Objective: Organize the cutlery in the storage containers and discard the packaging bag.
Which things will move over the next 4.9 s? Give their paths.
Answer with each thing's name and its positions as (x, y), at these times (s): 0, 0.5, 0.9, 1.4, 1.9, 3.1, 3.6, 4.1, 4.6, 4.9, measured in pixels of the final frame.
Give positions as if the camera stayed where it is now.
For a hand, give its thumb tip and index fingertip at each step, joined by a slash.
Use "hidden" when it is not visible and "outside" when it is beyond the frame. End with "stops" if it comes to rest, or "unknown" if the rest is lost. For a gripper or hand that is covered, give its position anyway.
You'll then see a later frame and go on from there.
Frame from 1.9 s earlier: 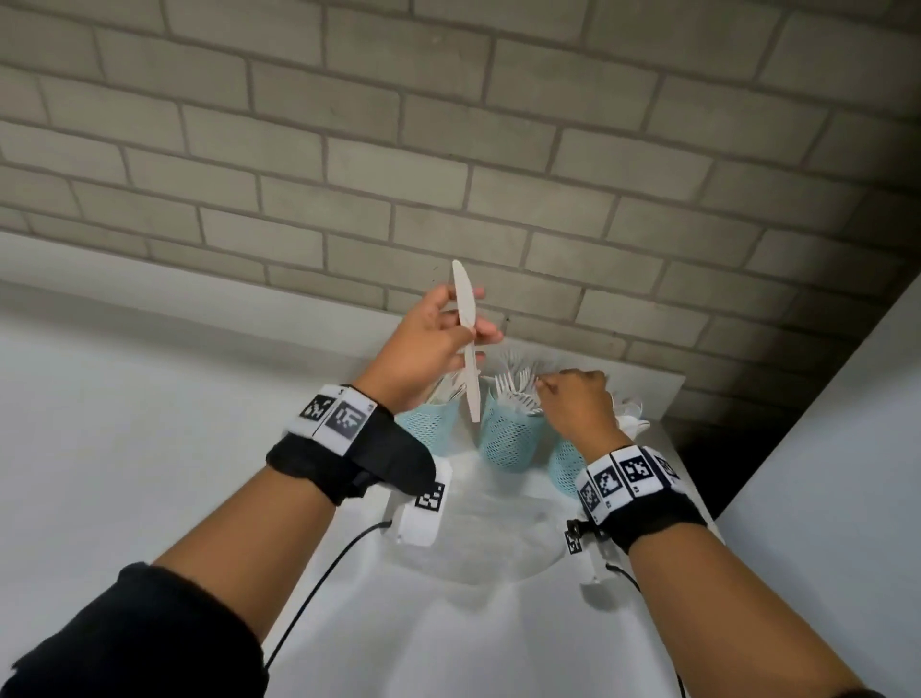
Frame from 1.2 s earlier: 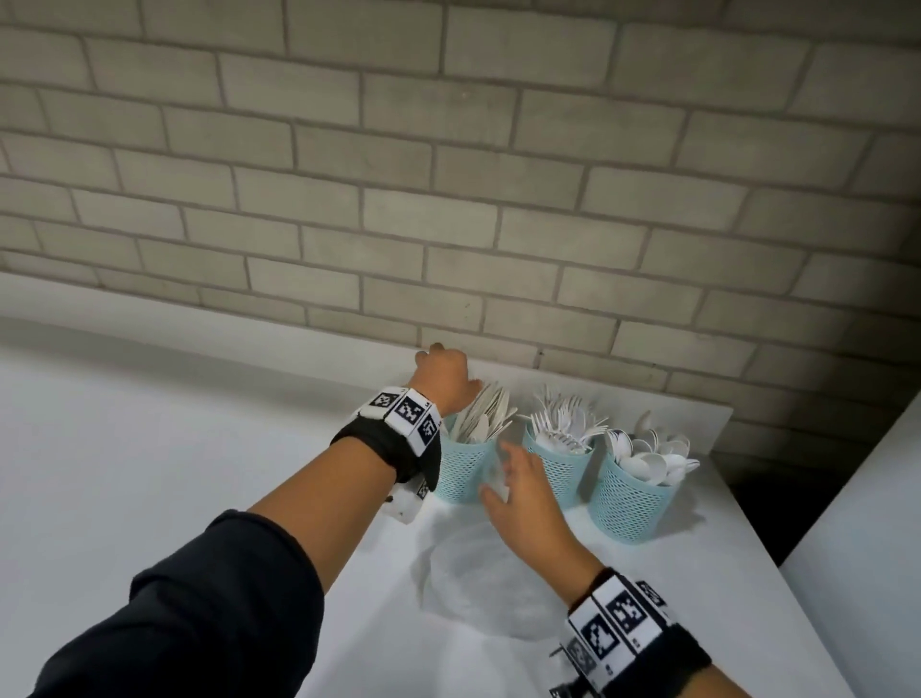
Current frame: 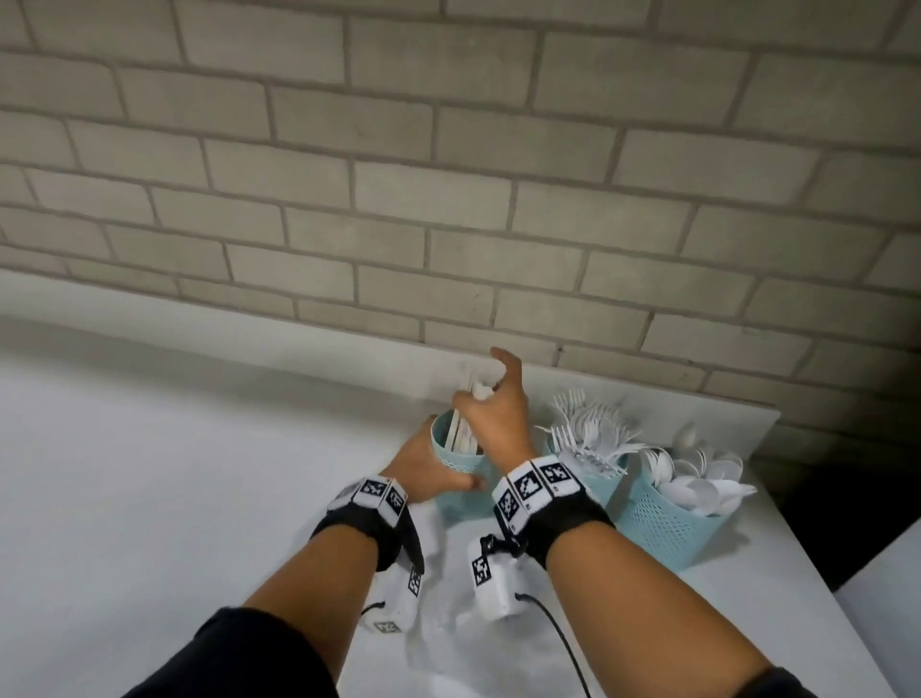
bunch of white plastic forks: (589, 432) (589, 432) (589, 432) (589, 432) (589, 432) (589, 432) (589, 432) (566, 438) (581, 426) (570, 443)
teal mesh cup for knives: (460, 468) (465, 485) (466, 482) (462, 479) (468, 478) (484, 483) stops
teal mesh cup for forks: (596, 482) (596, 482) (596, 482) (596, 482) (596, 482) (596, 482) (580, 506) (563, 520) stops
left hand: (489, 486)/(471, 429) (485, 491)/(477, 444) (492, 494)/(473, 430) (486, 491)/(476, 429) (489, 491)/(482, 434) (498, 520)/(462, 527) (591, 506)/(540, 443) (574, 514)/(562, 470) (604, 525)/(532, 441) (586, 519)/(542, 449)
right hand: (456, 402)/(484, 348) (418, 424)/(475, 350) (440, 402)/(450, 393) (417, 410)/(506, 345) (446, 394)/(455, 386) (592, 454)/(578, 470) (584, 506)/(607, 468) (521, 448)/(624, 386) (558, 413)/(619, 364) (530, 461)/(622, 370)

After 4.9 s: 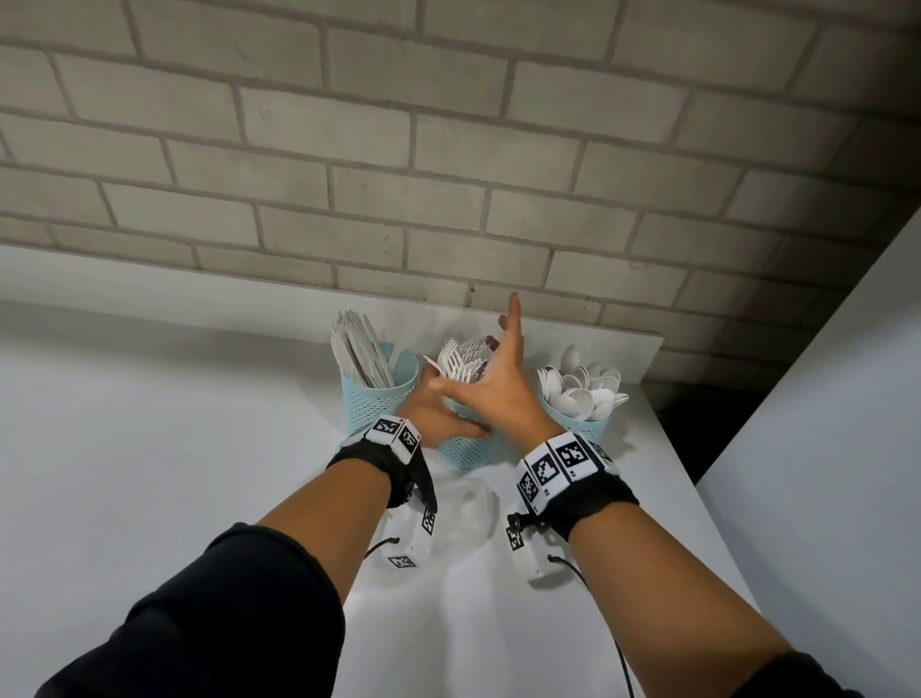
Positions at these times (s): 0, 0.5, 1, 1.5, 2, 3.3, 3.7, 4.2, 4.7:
bunch of white plastic spoons: (581, 390) (581, 390) (581, 390) (581, 390) (581, 390) (562, 384) (557, 370) (543, 375) (542, 376)
teal mesh cup for forks: (466, 436) (465, 437) (472, 432) (470, 428) (471, 424) (470, 414) stops
teal mesh cup for spoons: (581, 426) (581, 426) (581, 426) (581, 426) hidden (559, 452) (561, 447) (560, 443) (555, 453)
left hand: (488, 434)/(452, 379) (493, 432)/(450, 371) (490, 428)/(448, 361) (484, 426)/(452, 371) (493, 424)/(447, 365) (585, 439)/(534, 382) (585, 441)/(538, 386) (584, 441)/(526, 390) (571, 426)/(538, 385)
right hand: (428, 382)/(513, 296) (434, 356)/(493, 293) (431, 357)/(522, 290) (438, 360)/(471, 317) (449, 338)/(471, 311) (530, 411)/(601, 330) (535, 378)/(556, 357) (520, 384)/(528, 343) (523, 381)/(532, 368)

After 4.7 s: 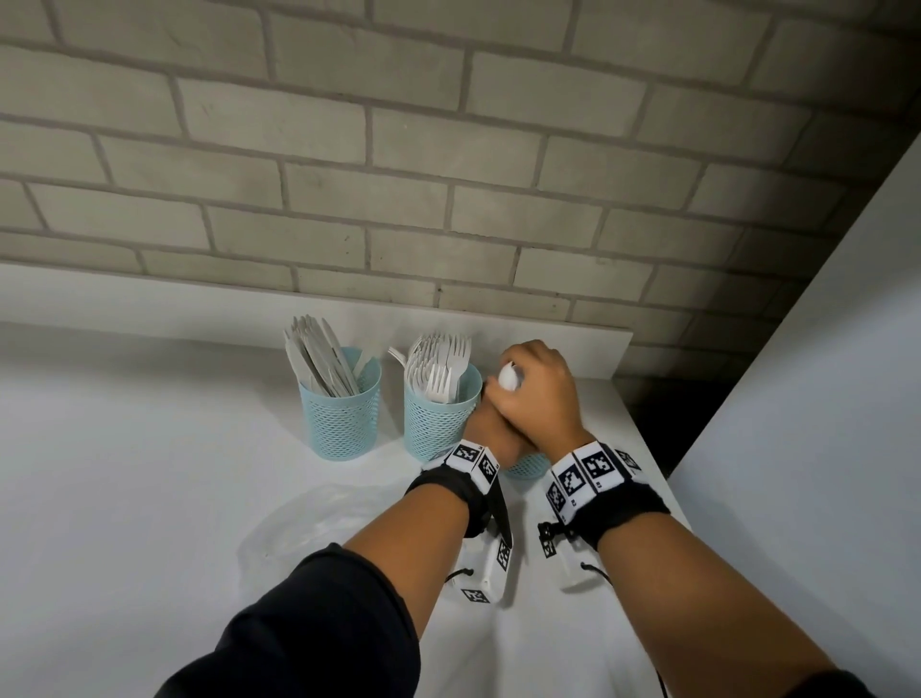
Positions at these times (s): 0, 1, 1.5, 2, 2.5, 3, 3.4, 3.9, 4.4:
bunch of white plastic spoons: (511, 377) (540, 382) (528, 379) (546, 397) stops
teal mesh cup for spoons: (527, 455) (529, 431) (529, 438) (537, 448) stops
clear plastic packaging bag: (314, 533) (314, 533) (314, 533) (314, 533) (402, 556) (427, 534) (457, 482) (459, 495) (461, 509)
left hand: (542, 427)/(508, 385) (552, 446)/(506, 386) (530, 453)/(502, 449) (355, 429)/(318, 424) (398, 451)/(362, 452) (402, 419)/(403, 446) (438, 432)/(450, 465) (473, 443)/(470, 450) (441, 421)/(441, 439)
right hand: (492, 383)/(501, 370) (531, 361)/(535, 356) (531, 348)/(548, 329) (408, 419)/(420, 446) (410, 447)/(407, 445) (470, 438)/(454, 460) (490, 428)/(443, 459) (459, 449)/(425, 463) (464, 429)/(419, 464)

